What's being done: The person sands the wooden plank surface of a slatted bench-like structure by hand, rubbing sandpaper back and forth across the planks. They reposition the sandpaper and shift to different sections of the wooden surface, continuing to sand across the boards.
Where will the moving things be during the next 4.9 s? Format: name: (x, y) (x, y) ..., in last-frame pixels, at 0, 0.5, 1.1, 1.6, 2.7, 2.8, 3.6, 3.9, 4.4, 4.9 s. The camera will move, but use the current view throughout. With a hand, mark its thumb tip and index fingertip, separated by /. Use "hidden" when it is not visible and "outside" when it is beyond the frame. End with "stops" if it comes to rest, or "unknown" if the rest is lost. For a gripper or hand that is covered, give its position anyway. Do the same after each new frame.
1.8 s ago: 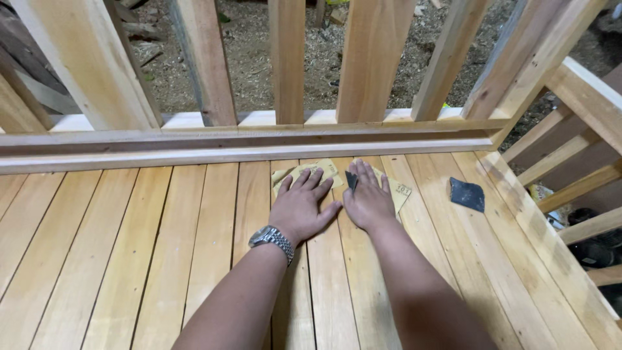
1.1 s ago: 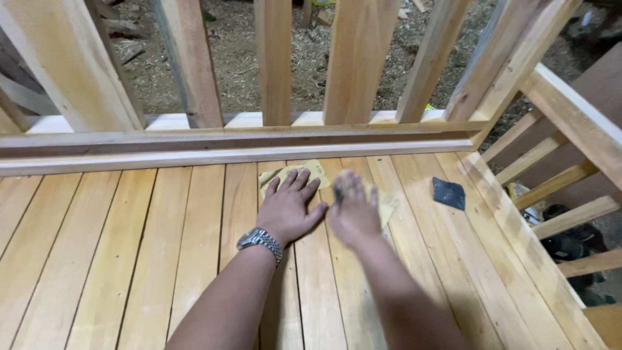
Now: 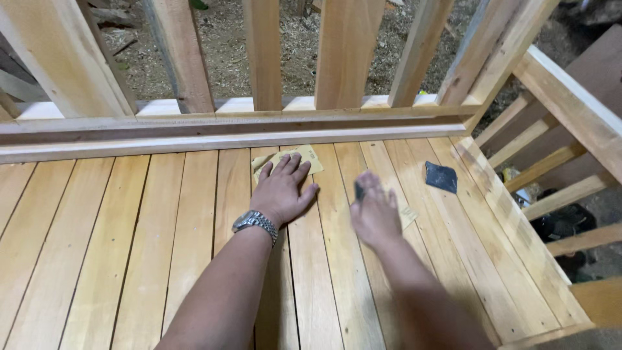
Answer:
large sandpaper sheet with tan back and black grit side: (382, 210) (393, 216) (389, 213) (383, 258) (376, 244) (376, 247) (366, 254) (359, 234) (360, 251) (354, 242)
left hand: (315, 186)/(306, 163) (310, 191)/(302, 155) (326, 262)/(312, 224) (304, 241)/(292, 211) (305, 234)/(292, 206) (305, 237)/(292, 210) (314, 245)/(301, 217) (315, 245)/(301, 218) (315, 247)/(300, 219) (312, 251)/(298, 223)
right hand: (356, 204)/(362, 174) (368, 224)/(376, 197) (365, 218)/(366, 192) (353, 268)/(352, 244) (340, 239)/(350, 206) (339, 244)/(347, 211) (337, 262)/(330, 235) (331, 234)/(327, 208) (329, 253)/(330, 221) (327, 239)/(331, 204)

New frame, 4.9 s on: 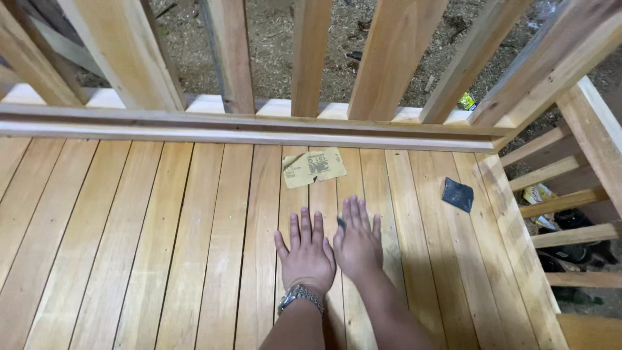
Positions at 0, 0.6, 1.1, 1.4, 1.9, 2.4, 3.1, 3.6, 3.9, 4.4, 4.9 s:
large sandpaper sheet with tan back and black grit side: (364, 236) (371, 249) (372, 226) (368, 245) (365, 239) (363, 212) (367, 223) (384, 217) (375, 253) (370, 237) (371, 217)
right hand: (340, 229)/(349, 198) (340, 230)/(356, 204) (343, 208)/(357, 182) (337, 231)/(349, 204) (333, 225)/(347, 198) (337, 200)/(354, 178) (340, 209)/(361, 187) (356, 203)/(375, 181) (348, 238)/(367, 214) (343, 221)/(362, 197) (344, 202)/(361, 181)

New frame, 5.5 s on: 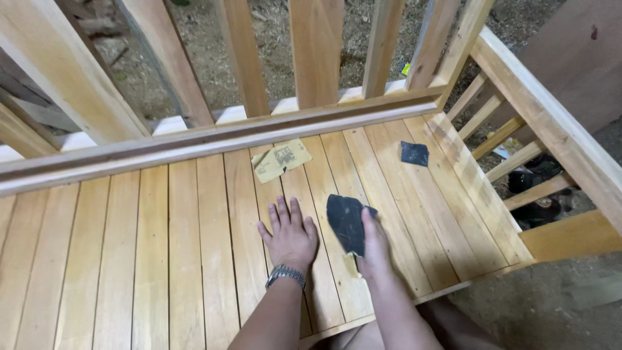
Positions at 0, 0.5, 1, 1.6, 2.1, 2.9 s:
large sandpaper sheet with tan back and black grit side: (349, 227) (297, 209) (299, 224) (292, 198) (293, 191) (303, 171)
left hand: (307, 219)/(291, 198) (293, 205)/(294, 190) (322, 241)/(308, 205) (321, 211)/(304, 178) (320, 202)/(303, 170) (333, 187)/(312, 155)
right hand: (363, 211)/(345, 211) (347, 221)/(356, 208) (343, 244)/(348, 215) (345, 242)/(355, 212) (344, 245)/(354, 213) (345, 247)/(355, 216)

